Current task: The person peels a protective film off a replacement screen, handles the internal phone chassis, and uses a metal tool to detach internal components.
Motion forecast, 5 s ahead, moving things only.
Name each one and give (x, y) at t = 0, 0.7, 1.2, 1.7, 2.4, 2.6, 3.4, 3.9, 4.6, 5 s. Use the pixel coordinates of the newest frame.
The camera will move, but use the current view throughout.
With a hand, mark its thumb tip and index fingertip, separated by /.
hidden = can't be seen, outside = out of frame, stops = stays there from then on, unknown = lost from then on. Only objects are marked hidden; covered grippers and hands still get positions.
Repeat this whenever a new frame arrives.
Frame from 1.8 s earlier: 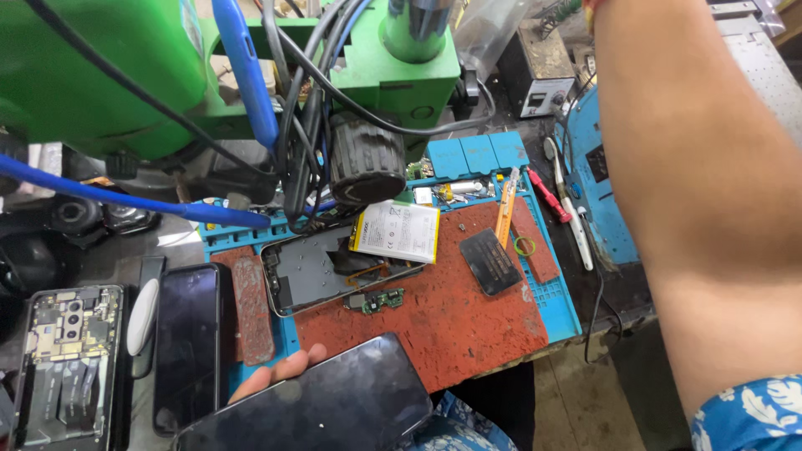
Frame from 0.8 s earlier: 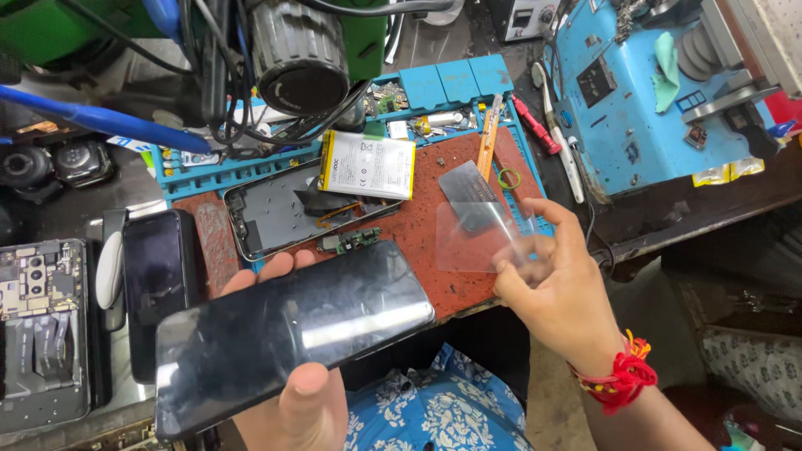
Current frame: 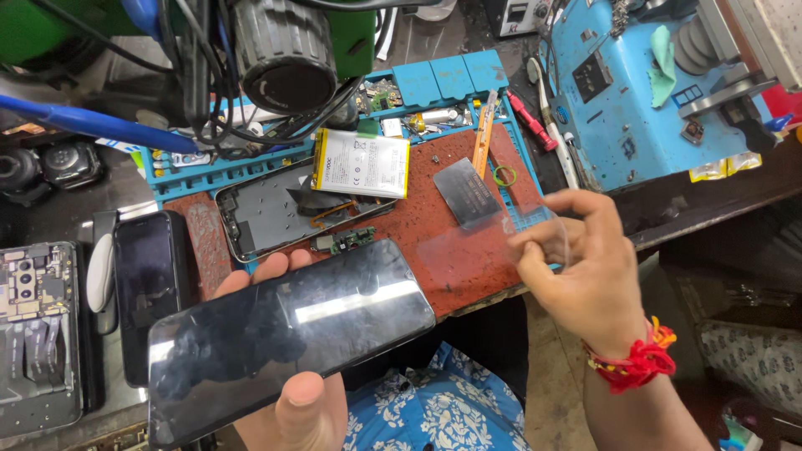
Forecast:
black phone screen with internal chassis: (291, 341) (405, 349) (441, 392) (434, 420) (436, 427) (445, 427) (458, 434) (447, 443) (447, 442) (442, 446)
clear plastic sheet: (491, 248) (530, 331) (476, 358) (473, 394) hidden hidden (555, 448) outside (535, 440) (536, 445)
left hand: (303, 377)/(239, 277) (438, 432)/(408, 435) (407, 433)/(412, 430) outside/(445, 393) outside/(439, 394) outside/(443, 396) outside/(461, 403) outside/(460, 400) outside/(461, 404) outside/(465, 409)
right hand: (532, 247)/(546, 209) (533, 337)/(523, 352) (493, 368)/(467, 373) (490, 430)/(477, 429) outside outside (539, 439)/(538, 437) outside/(498, 436) (529, 410)/(483, 419) (529, 408)/(459, 406)

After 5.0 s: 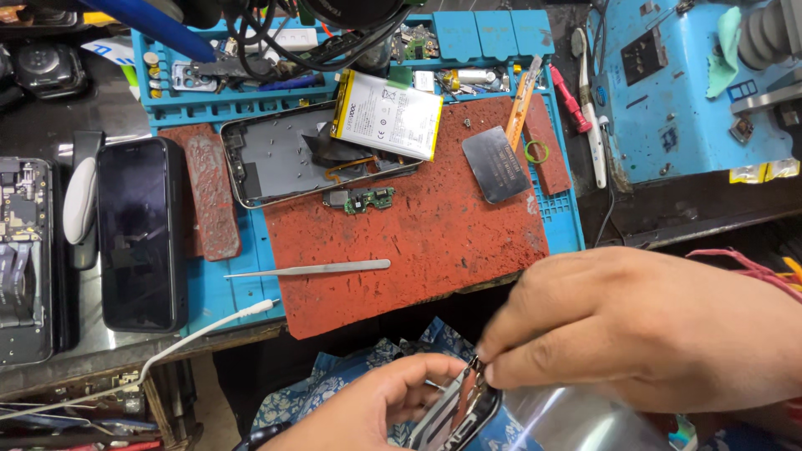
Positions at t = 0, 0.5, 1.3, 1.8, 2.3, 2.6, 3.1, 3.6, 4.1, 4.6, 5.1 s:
black phone screen with internal chassis: (459, 411) (459, 400) (451, 395) (446, 403) (428, 389) (423, 390) (413, 393) (416, 399) (414, 400) (395, 395) (379, 350)
clear plastic sheet: (583, 420) (542, 394) (452, 399) (422, 392) (389, 340) (381, 340) (376, 378) (374, 408) (380, 414) (394, 370) (400, 259)
left hand: outside/(472, 377) outside/(467, 374) (393, 420)/(471, 370) (388, 392)/(471, 370) (378, 345)/(465, 358) (373, 344)/(448, 350) (367, 364)/(436, 345) (365, 381)/(439, 354) (371, 436)/(442, 360) (336, 397)/(426, 347) (307, 342)/(409, 311)
right hand: (572, 382)/(500, 372) (535, 341)/(525, 330) (537, 334)/(515, 321) (539, 338)/(518, 319) (514, 341)/(485, 311) (503, 362)/(475, 309) (481, 376)/(462, 274) (480, 384)/(458, 293) (494, 358)/(476, 285) (480, 365)/(471, 322) (459, 380)/(462, 340)

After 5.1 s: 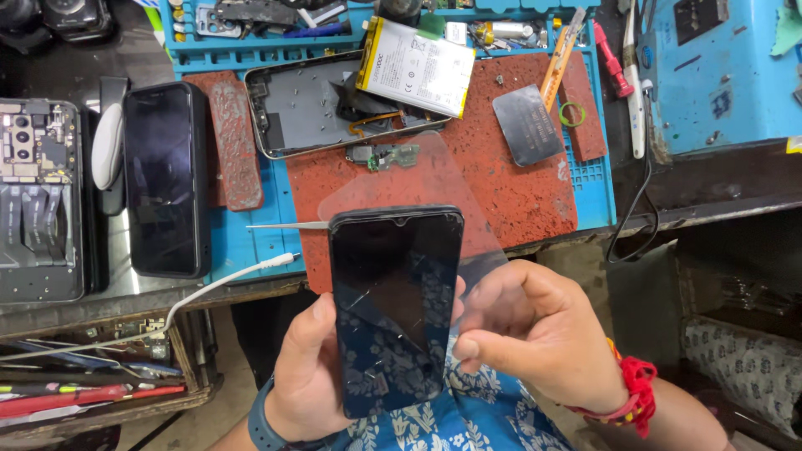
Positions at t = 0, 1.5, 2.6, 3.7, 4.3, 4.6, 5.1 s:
black phone screen with internal chassis: (395, 311) (354, 272) (394, 238) (471, 287) (445, 282) (433, 278) (446, 291)
clear plastic sheet: (420, 219) (468, 228) (556, 48) (541, 42) stops
left hand: (322, 297)/(426, 274) (279, 260)/(390, 219) (374, 331)/(371, 188) (467, 364)/(411, 183) (438, 379)/(474, 357) (429, 375)/(482, 372) (417, 357)/(378, 246)
right hand: (474, 347)/(479, 308) (460, 345)/(489, 308) (559, 116)/(656, 37) (493, 385)/(576, 177) (613, 346)/(453, 221) (555, 407)/(404, 296) (521, 410)/(423, 273)

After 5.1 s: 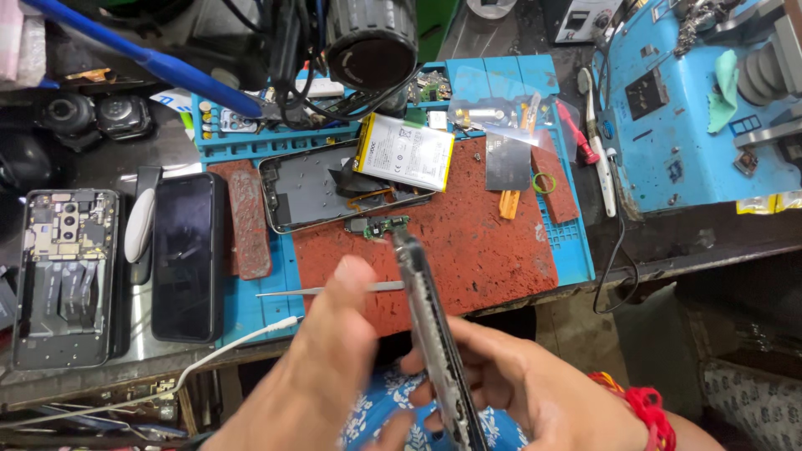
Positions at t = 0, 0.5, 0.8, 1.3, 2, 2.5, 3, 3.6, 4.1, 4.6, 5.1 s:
black phone screen with internal chassis: (435, 345) (414, 343) (415, 343) (412, 349) (407, 356) (408, 362) (442, 353) (477, 364) (476, 355) (463, 355) (481, 411)
left hand: (409, 408)/(366, 312) (424, 424)/(391, 269) (421, 426)/(394, 272) (421, 440)/(411, 295) outside/(418, 305) outside/(418, 304) (438, 437)/(393, 279) (396, 396)/(418, 292) (399, 394)/(420, 310) (388, 391)/(403, 309) (376, 343)/(422, 407)
right hand: outside/(417, 326) (457, 448)/(439, 311) outside/(440, 310) (451, 447)/(439, 318) (451, 446)/(437, 321) (454, 448)/(439, 322) outside/(434, 339) (590, 401)/(447, 362) (588, 387)/(442, 367) (582, 378)/(434, 378) (561, 339)/(509, 416)

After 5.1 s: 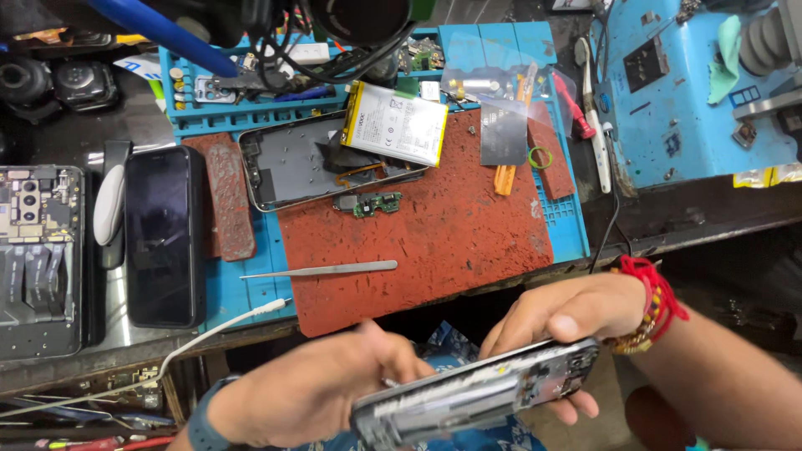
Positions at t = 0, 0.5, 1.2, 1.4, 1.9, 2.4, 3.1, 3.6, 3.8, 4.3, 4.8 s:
black phone screen with internal chassis: (476, 392) (487, 360) (415, 320) (409, 330) (406, 337) (403, 328) (401, 345) (395, 338) (395, 338) (393, 338) (387, 340)
left hand: (367, 325)/(416, 390) (446, 429)/(502, 363) (450, 424)/(431, 286) (447, 426)/(428, 284) (447, 413)/(418, 286) (439, 410)/(410, 278) (445, 394)/(406, 281) (440, 409)/(405, 282) (446, 401)/(407, 281) (444, 396)/(398, 274) (453, 383)/(391, 272)
right hand: (559, 317)/(504, 395) (521, 237)/(488, 263) (450, 396)/(448, 383) (444, 391)/(452, 385) (439, 390)/(449, 383) (441, 399)/(438, 380) (442, 383)/(443, 383) (441, 424)/(428, 363) (440, 407)/(428, 381) (437, 377)/(442, 370) (436, 357)/(440, 362)

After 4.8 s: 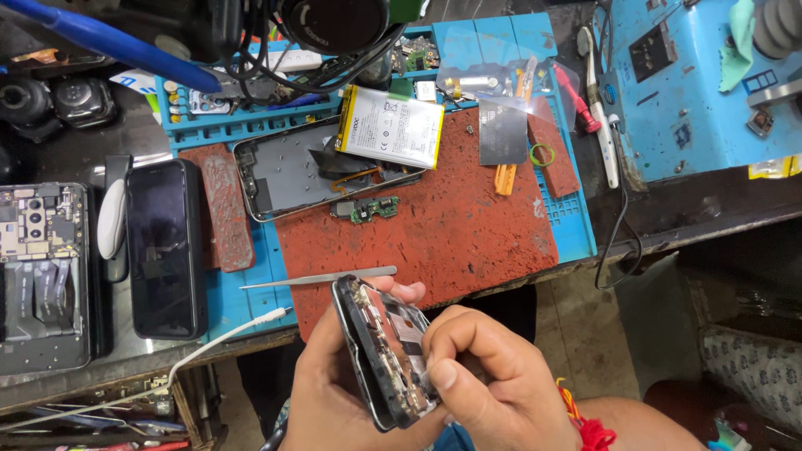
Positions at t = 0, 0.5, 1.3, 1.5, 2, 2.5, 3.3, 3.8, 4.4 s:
black phone screen with internal chassis: (388, 351) (382, 354) (389, 352) (394, 351) (383, 361) (375, 378) (369, 365) (367, 375) (366, 382)
left hand: (457, 397)/(392, 280) (456, 395)/(390, 280) (446, 411)/(391, 278) (445, 411)/(393, 282) (455, 405)/(392, 286) (461, 404)/(393, 300) (440, 409)/(379, 292) (444, 411)/(387, 296) (447, 424)/(375, 303)
right hand: (440, 369)/(444, 373) (449, 357)/(445, 363) (456, 393)/(436, 351) (448, 436)/(428, 373) (445, 380)/(448, 377) (451, 365)/(455, 372) (453, 418)/(432, 358) (447, 399)/(450, 389) (454, 376)/(466, 381)

